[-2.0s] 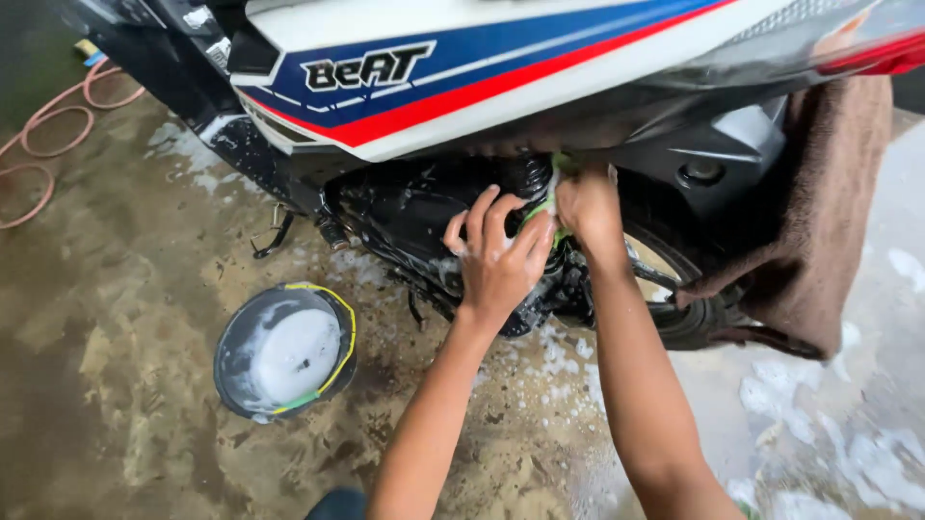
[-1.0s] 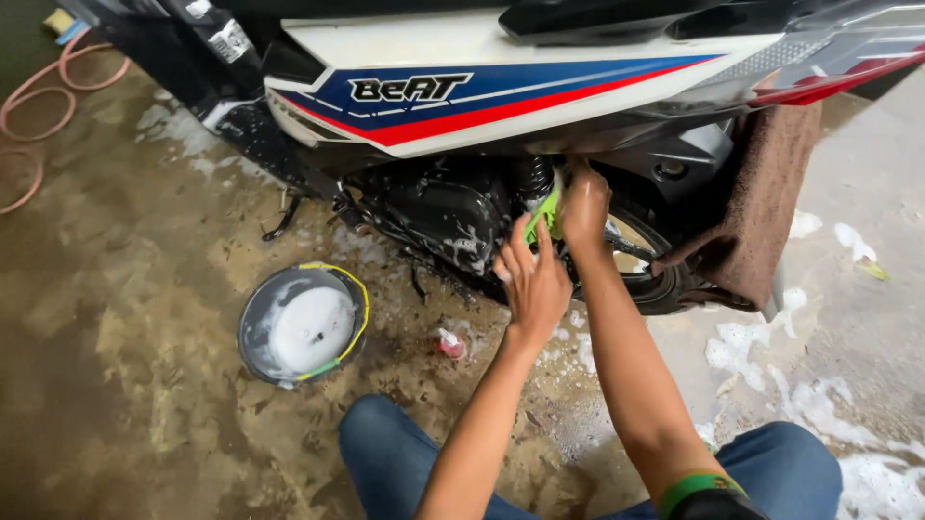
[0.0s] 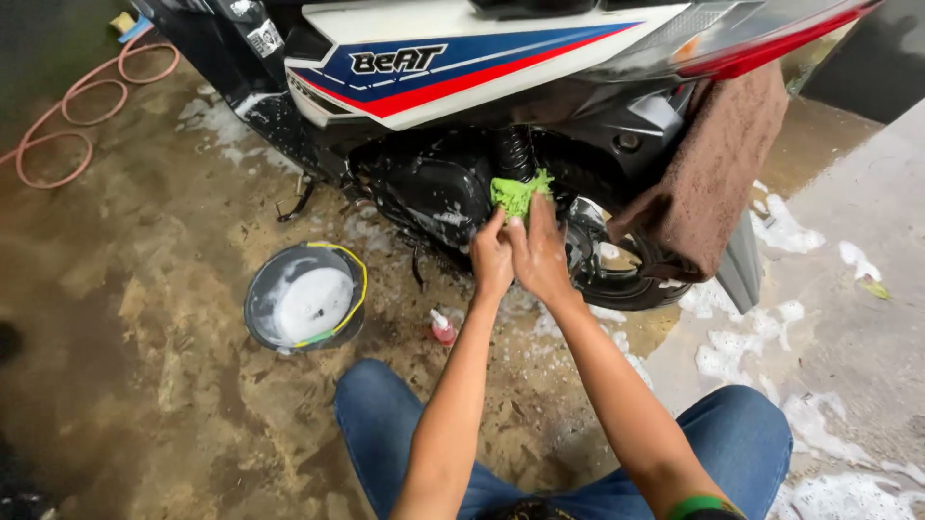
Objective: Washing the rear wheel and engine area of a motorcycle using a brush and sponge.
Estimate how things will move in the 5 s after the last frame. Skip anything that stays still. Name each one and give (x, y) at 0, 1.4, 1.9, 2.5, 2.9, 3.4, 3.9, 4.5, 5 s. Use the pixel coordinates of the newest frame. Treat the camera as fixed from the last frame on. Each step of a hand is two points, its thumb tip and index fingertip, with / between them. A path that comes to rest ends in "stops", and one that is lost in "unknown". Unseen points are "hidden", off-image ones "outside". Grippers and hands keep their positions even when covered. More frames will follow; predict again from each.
green chenille wash mitt: (517, 194) (516, 201) (521, 207) (584, 154) (610, 153) (651, 215) (690, 273) (708, 306) (612, 303)
left hand: (517, 229)/(508, 212) (526, 218)/(511, 204) (547, 236)/(532, 221) (546, 162)/(533, 130) (639, 160)/(639, 146) (610, 190)/(632, 167) (623, 247)/(654, 241) (679, 271)/(719, 271) (600, 313)/(614, 283)
right hand: (513, 220)/(536, 192) (524, 213)/(526, 196) (551, 183)/(539, 165) (608, 154)/(604, 144) (659, 200)/(649, 187) (675, 207)/(671, 194) (717, 281)/(709, 293) (729, 313)/(721, 288) (651, 300)/(620, 276)

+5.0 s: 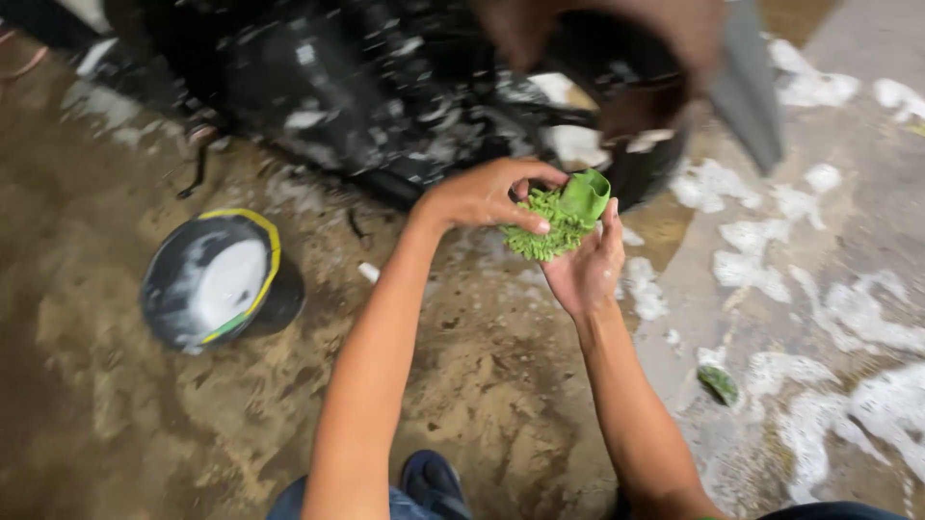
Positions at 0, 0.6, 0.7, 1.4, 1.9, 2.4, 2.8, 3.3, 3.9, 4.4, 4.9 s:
green chenille wash mitt: (561, 217) (241, 233) (246, 253) (304, 296) (337, 320) (268, 312) (240, 301) (500, 186) (603, 165) (604, 143) (626, 109)
dark bucket with yellow handle: (218, 280) (218, 280) (218, 257) (273, 293) (276, 319) stops
left hand: (544, 234)/(561, 187) (253, 257)/(254, 253) (258, 278)/(268, 280) (283, 306)/(292, 309) (305, 318)/(306, 316) (237, 312)/(233, 292) (231, 290)/(231, 271) (491, 198)/(484, 177) (615, 197)/(624, 173) (630, 154)/(657, 172) (674, 146)/(683, 112)
right hand: (617, 201)/(567, 174) (231, 255)/(253, 234) (252, 278)/(268, 260) (345, 276)/(351, 269) (339, 305)/(337, 298) (257, 292)/(251, 257) (224, 275)/(236, 262) (519, 181)/(491, 158) (645, 193)/(620, 189) (661, 206)/(665, 196) (684, 185)/(689, 150)

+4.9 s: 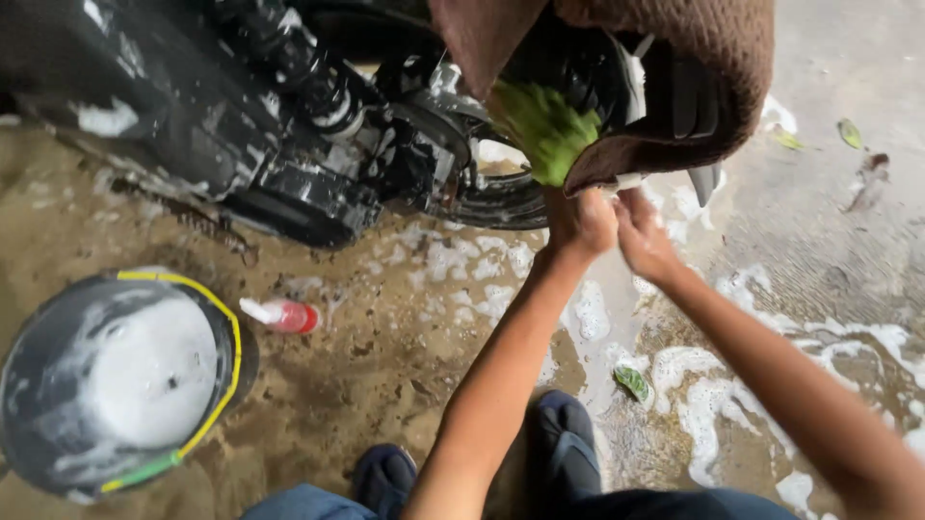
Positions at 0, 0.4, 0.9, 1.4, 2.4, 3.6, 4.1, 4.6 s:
green chenille wash mitt: (546, 130) (551, 212) (554, 116) (504, 181) (524, 133) (482, 130) (485, 140) (515, 189)
left hand: (598, 175)/(606, 137) (581, 228)/(562, 198) (607, 156)/(553, 122) (535, 180)/(530, 164) (560, 182)/(539, 151) (379, 62)/(436, 9) (451, 87)/(489, 51) (480, 89)/(514, 68)
right hand: (603, 206)/(606, 168) (635, 140)/(644, 99) (638, 158)/(625, 147) (627, 194)/(622, 182) (486, 204)/(508, 162) (459, 162)/(463, 141) (461, 188)/(461, 159) (532, 233)/(523, 210)

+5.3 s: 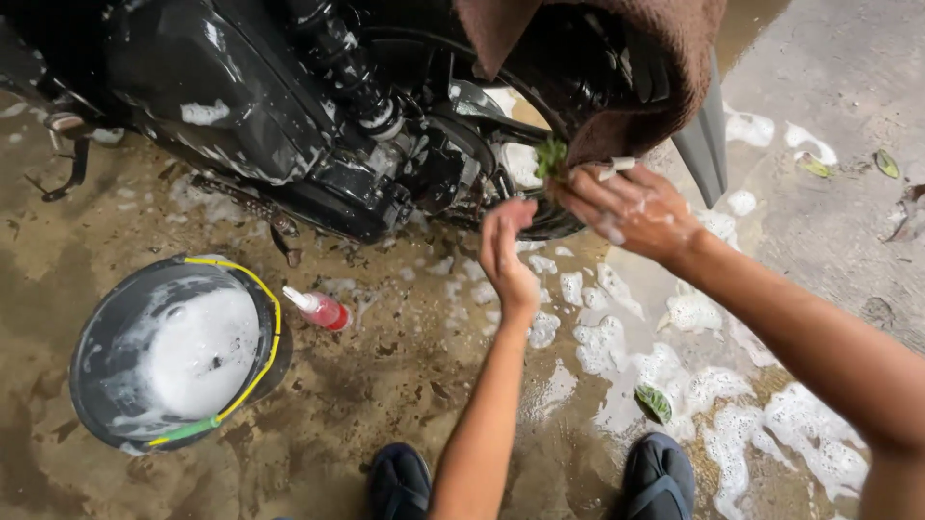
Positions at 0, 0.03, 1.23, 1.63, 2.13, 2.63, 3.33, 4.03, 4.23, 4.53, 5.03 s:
green chenille wash mitt: (549, 159) (548, 151) (461, 111) (487, 116) (557, 167) (562, 112) (549, 206) (552, 142) (559, 161) (519, 109) (550, 164)
left hand: (503, 213)/(526, 199) (510, 221)/(526, 210) (495, 235)/(508, 235) (493, 237)/(509, 232) (481, 236)/(501, 235) (468, 232)/(490, 234) (509, 241)/(544, 229) (494, 232)/(535, 229) (493, 236)/(532, 236) (482, 240)/(515, 234) (468, 233)/(493, 229)
right hand: (593, 188)/(570, 184) (590, 192)/(571, 188) (469, 136)/(448, 104) (502, 149)/(473, 116) (559, 215)/(557, 204) (616, 185)/(585, 168) (585, 239)/(584, 231) (591, 189)/(578, 185) (592, 199)/(571, 198) (554, 163)/(533, 138) (566, 213)/(549, 192)

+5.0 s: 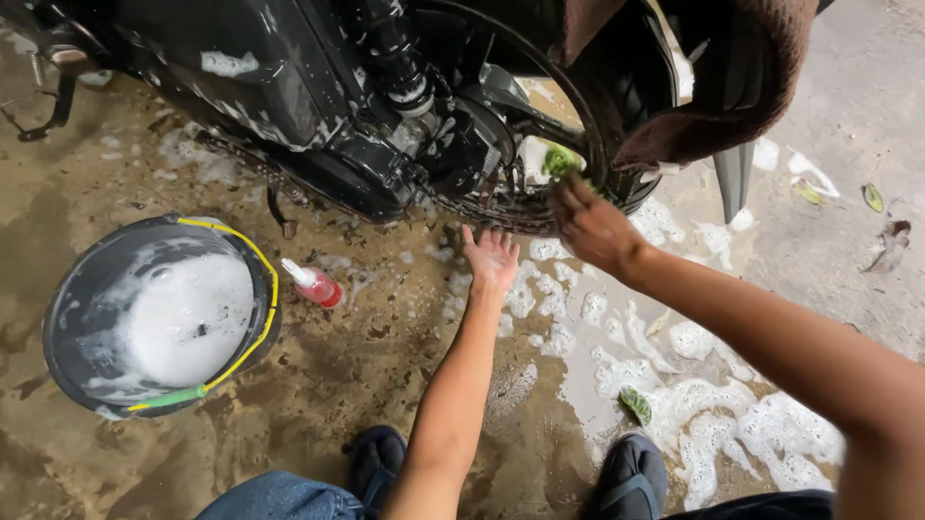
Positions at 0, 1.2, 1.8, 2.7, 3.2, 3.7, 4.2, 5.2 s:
green chenille wash mitt: (561, 163) (490, 77) (505, 84) (523, 105) (540, 129) (573, 126) (563, 165) (572, 183)
black motorcycle rear wheel: (513, 118) (496, 108) (494, 106) (502, 108) (501, 110) (508, 105) (504, 95) (505, 103)
left hand: (461, 223)/(486, 221) (469, 213)/(485, 210) (459, 210)/(472, 217) (457, 214)/(473, 218) (463, 215)/(474, 222) (489, 208)/(499, 221) (490, 210)/(494, 214) (504, 211)/(510, 224)
right hand: (570, 217)/(555, 193) (473, 104)/(479, 65) (502, 128)/(472, 90) (544, 149)/(515, 115) (550, 173)/(532, 127) (579, 190)/(570, 158) (558, 221)/(556, 195) (582, 216)/(573, 191)

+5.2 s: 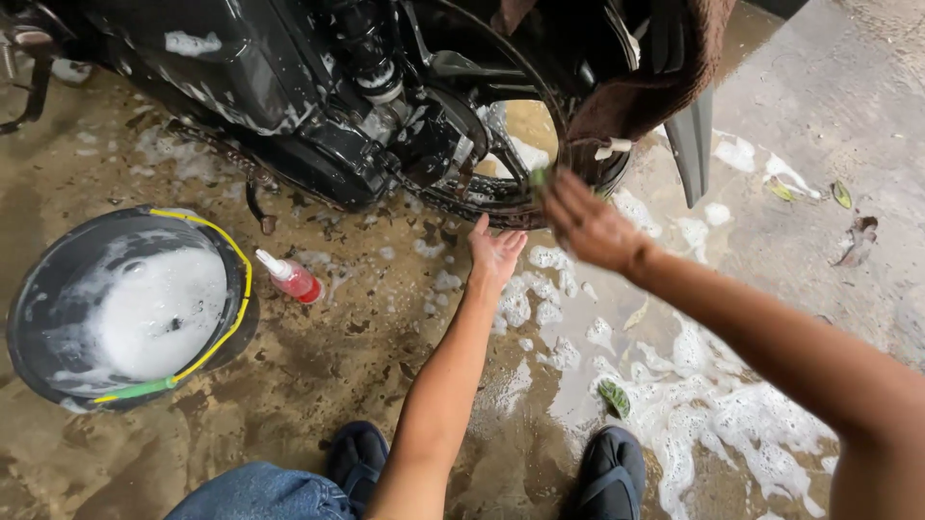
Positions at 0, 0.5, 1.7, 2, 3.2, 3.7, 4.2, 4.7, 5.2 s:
green chenille wash mitt: (542, 179) hidden (463, 52) (499, 185) (549, 156) (527, 127) (527, 110) (523, 91) (511, 86)
left hand: (483, 215)/(490, 229) (496, 213)/(503, 226) (499, 222)/(501, 225) (497, 218)/(485, 221) (481, 218)/(478, 227) (517, 215)/(490, 230) (517, 216)/(490, 227) (497, 222)/(466, 224) (531, 191)/(510, 177)
right hand: (552, 210)/(543, 187) (532, 204)/(534, 184) (443, 98)/(429, 69) (499, 180)/(491, 149) (524, 179)/(519, 141) (560, 174)/(534, 167) (574, 158)/(546, 146) (592, 130)/(534, 110) (568, 118)/(521, 100)

